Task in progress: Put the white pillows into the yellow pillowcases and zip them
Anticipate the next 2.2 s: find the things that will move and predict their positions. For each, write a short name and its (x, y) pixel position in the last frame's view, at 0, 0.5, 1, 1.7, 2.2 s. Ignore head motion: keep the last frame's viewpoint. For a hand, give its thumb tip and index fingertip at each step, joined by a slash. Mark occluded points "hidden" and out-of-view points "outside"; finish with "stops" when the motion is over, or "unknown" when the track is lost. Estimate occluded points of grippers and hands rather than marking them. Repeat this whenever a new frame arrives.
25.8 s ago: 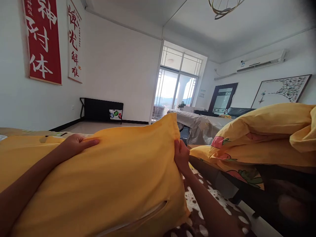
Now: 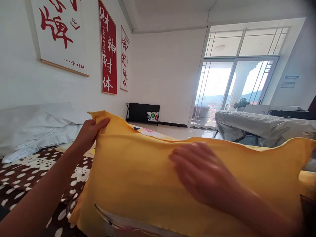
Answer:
pillow in yellow pillowcase: (190, 188) (183, 182) (185, 179) (183, 176) (179, 175)
left hand: (111, 120)/(108, 126) (111, 121)/(111, 123) (119, 117)/(114, 120) (117, 116)/(114, 121) (113, 118)/(111, 122)
right hand: (185, 160)/(179, 155) (101, 166)/(104, 166) (101, 166)/(104, 165) (104, 174)/(107, 170) (136, 178)/(135, 181)

